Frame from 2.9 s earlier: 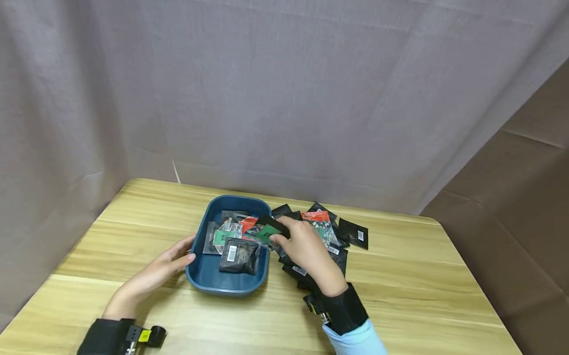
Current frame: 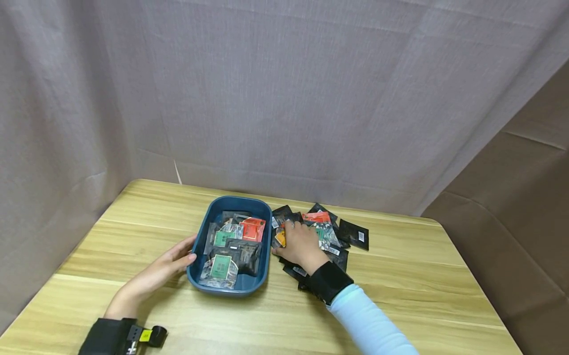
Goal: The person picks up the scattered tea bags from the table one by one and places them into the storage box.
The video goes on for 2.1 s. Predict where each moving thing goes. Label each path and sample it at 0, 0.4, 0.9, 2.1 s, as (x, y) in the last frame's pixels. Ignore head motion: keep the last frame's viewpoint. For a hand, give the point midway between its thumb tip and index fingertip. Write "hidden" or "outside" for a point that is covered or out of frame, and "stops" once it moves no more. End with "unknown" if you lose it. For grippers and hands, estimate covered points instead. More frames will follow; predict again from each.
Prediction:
orange-label tea bag: (281, 238) (279, 237) (278, 238) (282, 219)
right hand: (289, 236) (288, 237) (288, 237) (296, 211)

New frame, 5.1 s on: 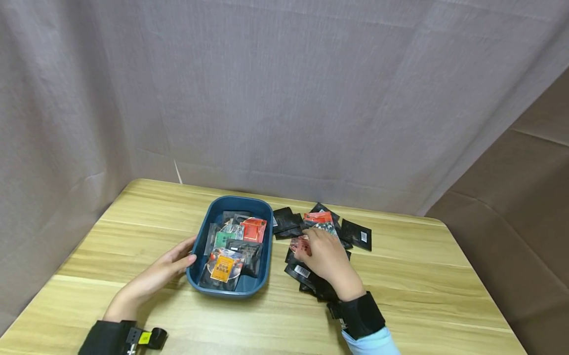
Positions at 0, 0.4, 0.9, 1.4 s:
pink-label tea bag: (299, 247) (301, 250) (301, 249) (310, 244)

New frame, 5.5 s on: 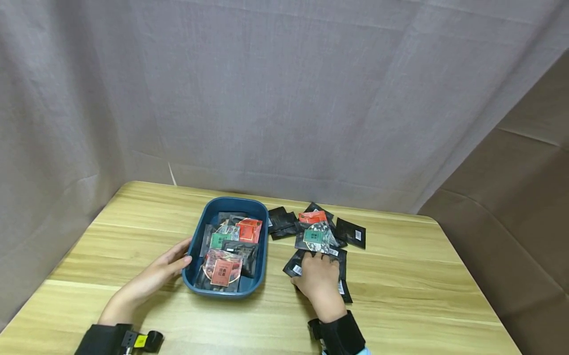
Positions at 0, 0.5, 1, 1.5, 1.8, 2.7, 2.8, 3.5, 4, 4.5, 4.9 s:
black tea bag with barcode: (295, 266) (299, 259) (309, 250) (307, 245) (294, 233) (228, 250) (223, 254) (217, 263) (217, 266) (227, 272) (227, 272)
right hand: (309, 269) (310, 263) (318, 251) (322, 247) (306, 235) (241, 255) (240, 258) (226, 266) (230, 262) (257, 247) (286, 231)

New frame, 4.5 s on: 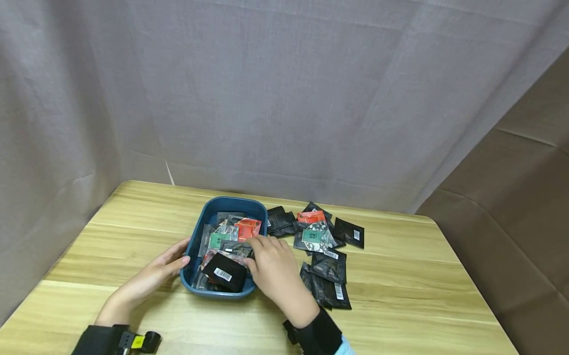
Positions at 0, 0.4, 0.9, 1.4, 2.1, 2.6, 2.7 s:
green-label tea bag: (313, 237) (313, 237) (308, 238) (305, 239) (307, 238) (305, 221) (297, 219)
right hand: (256, 248) (284, 231) (303, 233) (311, 234) (314, 235) (312, 222) (305, 220)

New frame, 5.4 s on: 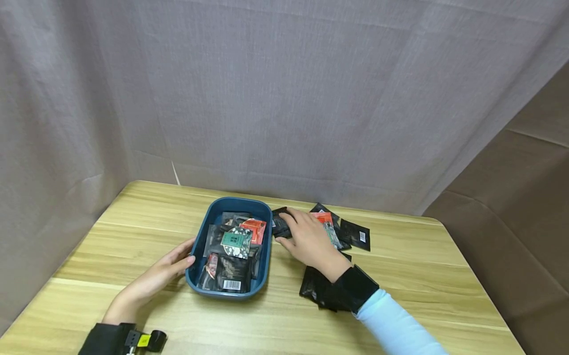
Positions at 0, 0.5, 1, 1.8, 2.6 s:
black tea bag with barcode: (340, 260) (335, 261) (330, 263) (330, 261) (303, 245)
right hand: (287, 226) (316, 241) (336, 259) (341, 261) (311, 243)

